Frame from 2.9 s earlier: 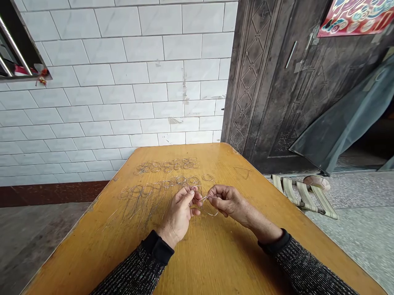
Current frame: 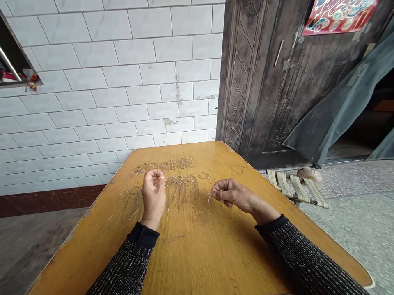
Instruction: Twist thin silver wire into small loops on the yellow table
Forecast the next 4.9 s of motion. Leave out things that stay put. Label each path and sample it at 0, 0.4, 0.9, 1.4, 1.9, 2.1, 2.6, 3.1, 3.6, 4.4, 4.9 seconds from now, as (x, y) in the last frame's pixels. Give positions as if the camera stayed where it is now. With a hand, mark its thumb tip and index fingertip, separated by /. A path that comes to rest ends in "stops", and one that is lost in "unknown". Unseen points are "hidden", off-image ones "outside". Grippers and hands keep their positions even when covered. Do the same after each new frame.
thin silver wire: (209, 199) (209, 202) (214, 201) (196, 196) (188, 197) (190, 198) (191, 204) (192, 206) (190, 196) stops
left hand: (167, 176)/(164, 175) (202, 206)/(204, 207) (208, 206)/(212, 206) (192, 188)/(194, 186) (188, 187)/(190, 184) (183, 185)/(188, 182) (188, 189)/(190, 188) (191, 197)/(191, 195) (194, 198)/(192, 192) (191, 188)/(186, 185) (195, 196)/(187, 188)
right hand: (214, 196)/(216, 198) (212, 199)/(214, 200) (219, 187)/(217, 193) (197, 202)/(192, 203) (196, 213)/(197, 222) (200, 210)/(200, 218) (194, 217)/(195, 221) (202, 230)/(199, 235) (204, 229)/(201, 235) (197, 213)/(195, 220) (198, 208)/(196, 216)

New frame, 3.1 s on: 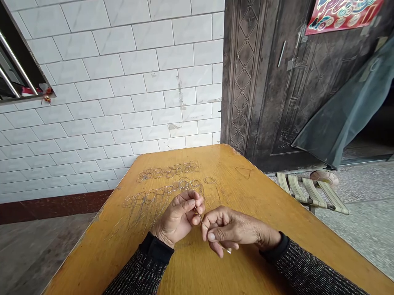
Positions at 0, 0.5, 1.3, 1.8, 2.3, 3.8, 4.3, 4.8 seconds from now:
thin silver wire: (198, 212) (196, 201) (198, 204) (198, 201) (201, 203) (197, 201) (201, 195) (198, 197)
left hand: (197, 203)/(197, 201) (200, 204)/(198, 197) (196, 194)/(192, 190) (201, 202)/(193, 193) (203, 201)/(195, 195) (192, 192)/(184, 188) (201, 196)/(195, 187) (186, 191)/(190, 186)
right hand: (209, 237)/(206, 243) (212, 236)/(208, 243) (204, 219)/(202, 227) (204, 215)/(203, 223) (203, 207)/(204, 221) (203, 210)/(202, 216) (202, 205)/(209, 218) (203, 207)/(208, 218)

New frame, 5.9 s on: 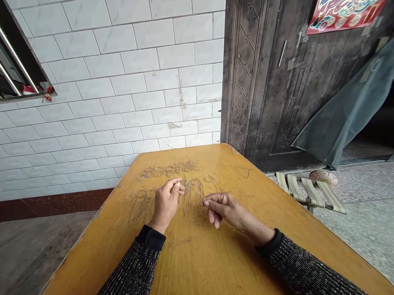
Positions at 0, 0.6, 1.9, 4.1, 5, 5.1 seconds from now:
thin silver wire: (196, 193) (199, 191) (215, 193) hidden hidden hidden
bunch of loose silver wire loops: (188, 166) (188, 166) (188, 166) (199, 157) (264, 218) (264, 218)
left hand: (178, 183)/(182, 181) (183, 185)/(181, 178) (214, 235)/(222, 238) unknown
right hand: (203, 201)/(204, 210) (205, 194)/(205, 203) (218, 183)/(218, 190) (201, 150)/(201, 152) (261, 206)/(259, 199) (262, 203)/(258, 198)

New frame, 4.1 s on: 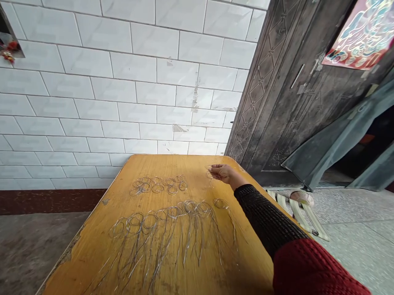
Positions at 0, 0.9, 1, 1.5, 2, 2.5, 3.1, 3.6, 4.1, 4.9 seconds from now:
bunch of loose silver wire loops: (211, 174) (310, 281) (310, 281) (354, 290) stops
thin silver wire: hidden hidden hidden (316, 242) (255, 253) (244, 259) (240, 274) (239, 255) (239, 247) (232, 251)
right hand: (210, 164)/(208, 164) (290, 252)/(284, 240) (291, 248)/(283, 239) (324, 233)/(306, 230) (262, 239)/(250, 239) (257, 242)/(248, 236) (249, 257)/(239, 249) (261, 226)/(256, 223) (265, 218)/(265, 215) (249, 252)/(239, 250)

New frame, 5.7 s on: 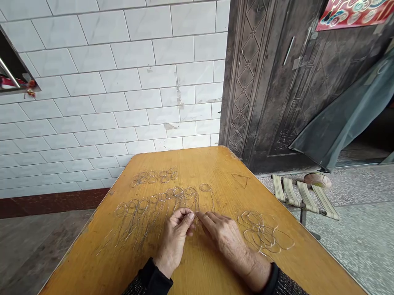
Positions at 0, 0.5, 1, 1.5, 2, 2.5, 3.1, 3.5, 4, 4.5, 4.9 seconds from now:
thin silver wire: (195, 214) (195, 217) (189, 218) (189, 221) (190, 221) (188, 220) (191, 223) (206, 228) (205, 225) stops
left hand: (195, 214)/(192, 217) (192, 214)/(192, 217) (184, 209)/(184, 213) (180, 207)/(179, 209) (184, 209)/(183, 212) (180, 206)/(179, 208) (180, 206)/(179, 208) (203, 223)/(203, 227) (205, 223)/(205, 231) (206, 225)/(205, 226) (204, 228)/(208, 230)
right hand: (202, 221)/(197, 217) (199, 221)/(190, 223) (199, 224)/(188, 224) (200, 226)/(191, 231) (201, 230)/(193, 225) (200, 229)/(191, 224) (200, 227)/(200, 235) (202, 217)/(202, 223) (204, 215)/(208, 227) (209, 209)/(210, 219) (208, 212)/(212, 223)

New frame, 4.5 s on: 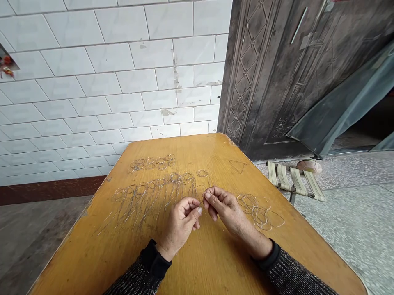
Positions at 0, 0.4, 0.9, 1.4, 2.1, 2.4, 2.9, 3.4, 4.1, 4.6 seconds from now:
thin silver wire: (203, 206) (203, 207) (200, 218) (204, 222) (200, 218) (206, 219) (209, 225) (202, 212) (206, 213) (203, 209)
left hand: (202, 208)/(201, 209) (201, 210)/(204, 212) (192, 200)/(194, 196) (200, 208)/(194, 202) (194, 201)/(189, 198) (193, 203)/(194, 197) (193, 202)/(196, 207) (193, 202)/(193, 206) (204, 214)/(202, 215) (207, 219)/(203, 223)
right hand: (205, 192)/(206, 202) (204, 196)/(208, 205) (206, 197)/(211, 207) (203, 201)/(206, 208) (197, 203)/(200, 209) (197, 207)/(205, 215) (196, 210)/(205, 216) (199, 207)/(206, 212) (204, 196)/(208, 205) (203, 196)/(206, 204)

